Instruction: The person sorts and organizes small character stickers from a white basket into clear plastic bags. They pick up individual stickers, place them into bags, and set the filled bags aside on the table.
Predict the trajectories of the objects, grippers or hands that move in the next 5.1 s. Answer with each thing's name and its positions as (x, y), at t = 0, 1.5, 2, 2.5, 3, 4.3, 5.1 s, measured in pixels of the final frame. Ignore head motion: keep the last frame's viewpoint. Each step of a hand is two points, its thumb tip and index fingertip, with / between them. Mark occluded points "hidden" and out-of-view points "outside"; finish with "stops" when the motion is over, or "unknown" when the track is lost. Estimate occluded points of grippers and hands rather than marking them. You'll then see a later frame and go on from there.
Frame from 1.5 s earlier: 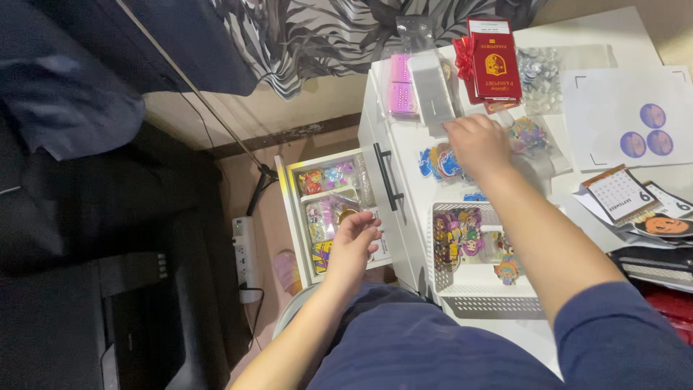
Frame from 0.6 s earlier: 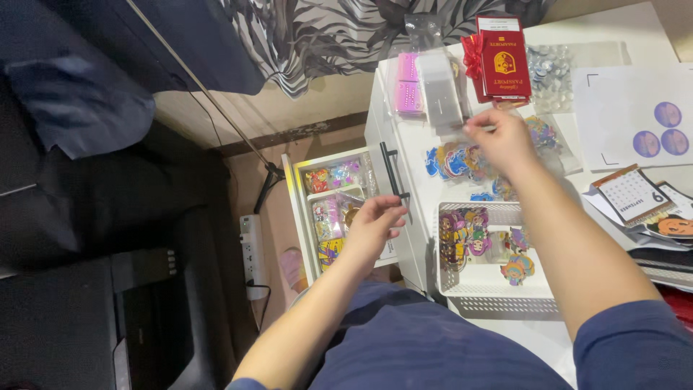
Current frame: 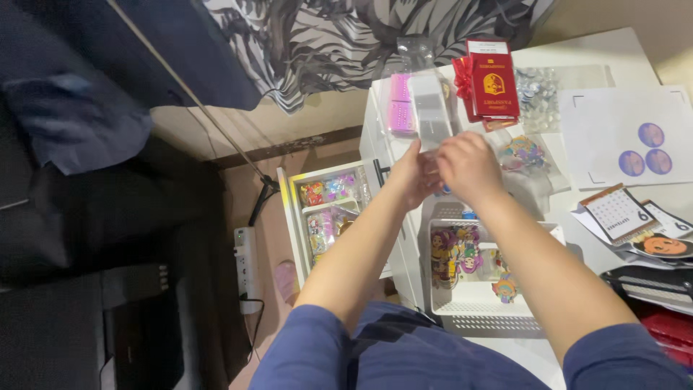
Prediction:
clear plastic bag: (431, 160) (365, 244) (352, 246) (398, 254) (417, 272) (479, 213) (456, 208)
purple-haired character stickers in yellow outfit: hidden hidden (445, 248) (474, 252) (458, 251) hidden (456, 215)
left hand: (419, 142)/(442, 152) (370, 254)/(363, 247) (358, 258)/(352, 250) (389, 265)/(381, 232) (430, 300)/(414, 242) (383, 255)/(372, 226) (355, 261)/(354, 245)
right hand: (438, 155)/(440, 153) (444, 252)/(453, 237) (439, 260)/(444, 248) (474, 261)/(474, 235) (464, 252)/(467, 240) (489, 237)/(497, 235) (504, 178)/(516, 169)

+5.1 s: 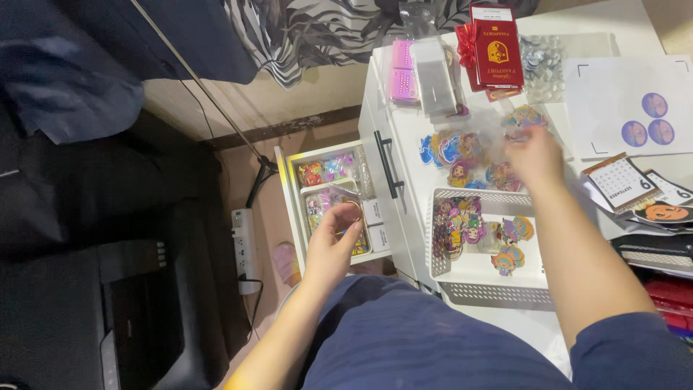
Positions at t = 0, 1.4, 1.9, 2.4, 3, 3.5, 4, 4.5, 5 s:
white perforated basket: (496, 237) (496, 237) (496, 237) (496, 237) (502, 242) (485, 254) (494, 273) stops
clear plastic bag: (513, 134) (501, 205) (456, 223) (468, 216) hidden hidden hidden (446, 245) (443, 244)
left hand: (359, 225)/(357, 210) (423, 226)/(422, 212) (451, 251)/(445, 224) (456, 260)/(430, 222) (435, 293)/(436, 286) (418, 269)/(419, 266) (429, 279)/(427, 272) (437, 236)/(436, 237) (441, 237)/(440, 240)
right hand: (508, 145)/(521, 136) (511, 195)/(507, 182) (467, 224)/(463, 220) (471, 222)/(479, 203) (472, 221)/(468, 210) (483, 273)/(477, 262) (463, 234)/(460, 217) (485, 233)/(490, 225) (455, 245)/(458, 233)

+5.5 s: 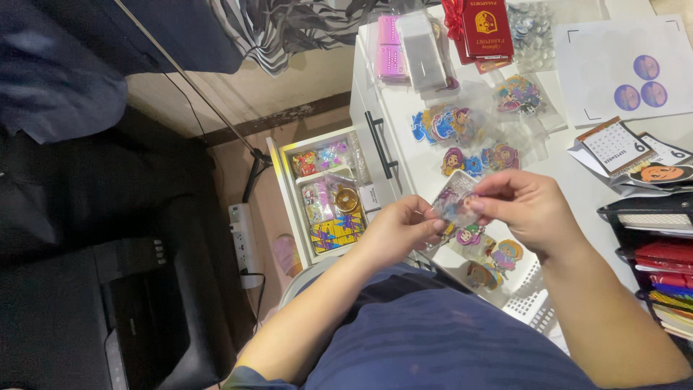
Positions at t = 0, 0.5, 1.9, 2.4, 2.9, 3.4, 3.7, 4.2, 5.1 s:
clear plastic bag: (444, 220) (451, 231) (485, 162) stops
purple-haired character stickers in blue outfit: (459, 208) (462, 226) (485, 168) stops
clear plastic bag: hidden hidden hidden hidden hidden (428, 89) (430, 95) (516, 159) (349, 215)
left hand: (443, 225)/(433, 223) (447, 233)/(440, 232) (358, 207)/(358, 200) (338, 211)/(335, 200) (314, 220)/(309, 209) (432, 109)/(433, 102) (424, 98)/(428, 94) (461, 78)/(441, 106) (354, 223)/(352, 224)
right hand: (472, 205)/(475, 192) (470, 223)/(469, 208) (516, 143)/(523, 133) (434, 97)/(434, 94) (429, 87)/(428, 85) (438, 87)/(438, 82) (440, 89)/(439, 84) (514, 156)/(515, 159) (473, 241)/(478, 217)

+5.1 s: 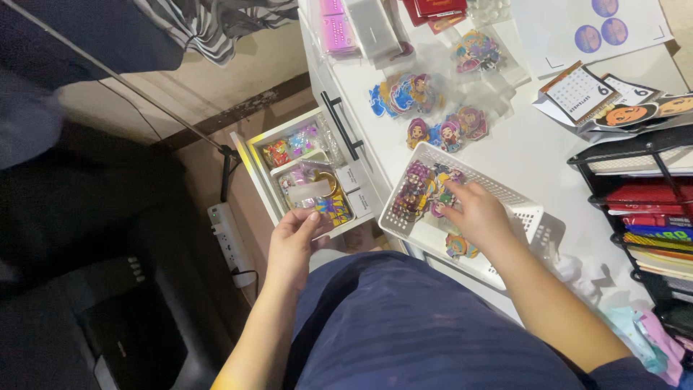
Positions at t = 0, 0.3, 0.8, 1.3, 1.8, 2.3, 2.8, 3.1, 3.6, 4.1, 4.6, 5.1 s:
clear plastic bag: (312, 206) (314, 213) (329, 205) (339, 194) (346, 211) (385, 208) (404, 193) (410, 192) (358, 232) (379, 244) (396, 233) (394, 219)
purple-haired character stickers in green outfit: (448, 202) (450, 201) (448, 207) (456, 206) (454, 208) (456, 211) (434, 199) (430, 196) (367, 200) (397, 212) (415, 205) (407, 198)
left hand: (317, 213)/(317, 214) (320, 219)/(319, 219) (331, 214)/(331, 212) (340, 208)/(343, 202) (346, 211)/(349, 203) (376, 208)/(367, 153) (421, 213)/(423, 198) (425, 205)/(424, 200) (364, 200)/(367, 203) (393, 214)/(386, 218) (409, 206)/(409, 214) (400, 202)/(403, 215)
right hand: (445, 211)/(448, 186) (443, 214)/(451, 193) (449, 219)/(452, 208) (455, 212)/(461, 191) (453, 217)/(461, 195) (454, 219)/(463, 199) (439, 198)/(445, 185) (428, 203)/(432, 186) (420, 230)/(423, 222) (437, 217)/(433, 210) (425, 215)/(428, 186) (456, 207)/(458, 199)

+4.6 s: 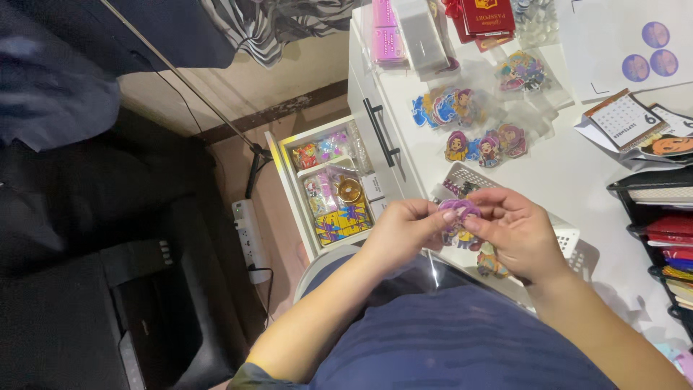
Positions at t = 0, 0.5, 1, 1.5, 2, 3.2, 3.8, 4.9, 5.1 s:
clear plastic bag: (435, 238) (435, 224) (445, 219) (440, 221) (439, 222) (435, 245) (434, 250) (376, 221) (375, 220)
purple-haired character stickers in green outfit: (456, 213) (450, 206) (453, 218) (451, 210) (445, 212) (446, 215) (447, 218) (380, 199) (379, 199)
left hand: (451, 214)/(449, 221) (443, 208)/(445, 221) (451, 205)/(457, 223) (447, 202)/(449, 221) (446, 205)/(448, 221) (458, 221)/(449, 220) (448, 204)/(452, 224) (373, 190)/(377, 197) (375, 190)/(378, 198)
right hand: (464, 225)/(469, 196) (498, 219)/(500, 212) (467, 231)/(462, 207) (483, 230)/(488, 195) (483, 209)/(474, 198) (465, 234)/(470, 201) (477, 227)/(484, 205) (459, 220)/(460, 206) (455, 220)/(449, 206)

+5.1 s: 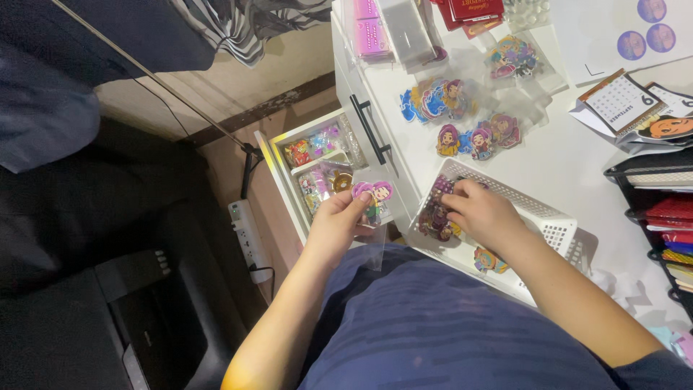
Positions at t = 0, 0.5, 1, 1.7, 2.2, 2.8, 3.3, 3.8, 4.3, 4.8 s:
clear plastic bag: (369, 223) (377, 218) (375, 219) (397, 218) (432, 220) (432, 221) (433, 228) (415, 199) (356, 199) (365, 205)
purple-haired character stickers in green outfit: (372, 200) (381, 199) (382, 201) (408, 200) (440, 208) (441, 210) (443, 214) hidden hidden hidden
purple-braided character stickers in dark and yellow outfit: hidden (478, 206) (480, 206) (482, 205) (470, 209) (491, 212) (470, 222) (544, 168) (540, 173) (535, 178)
left hand: (367, 192)/(371, 199) (376, 191)/(382, 205) (378, 193)/(382, 204) (403, 192)/(397, 215) (449, 205)/(447, 212) (444, 205)/(440, 210) (439, 204)/(443, 217) (411, 222)/(428, 203) (359, 210)/(329, 179) (357, 216)/(360, 197)
right hand: (452, 216)/(446, 201) (490, 215)/(482, 197) (452, 216)/(442, 200) (488, 212)/(482, 184) (470, 209)/(475, 190) (491, 220)/(494, 202) (469, 231)/(471, 211) (545, 172)/(559, 150) (525, 181)/(530, 169) (456, 237)/(459, 217)

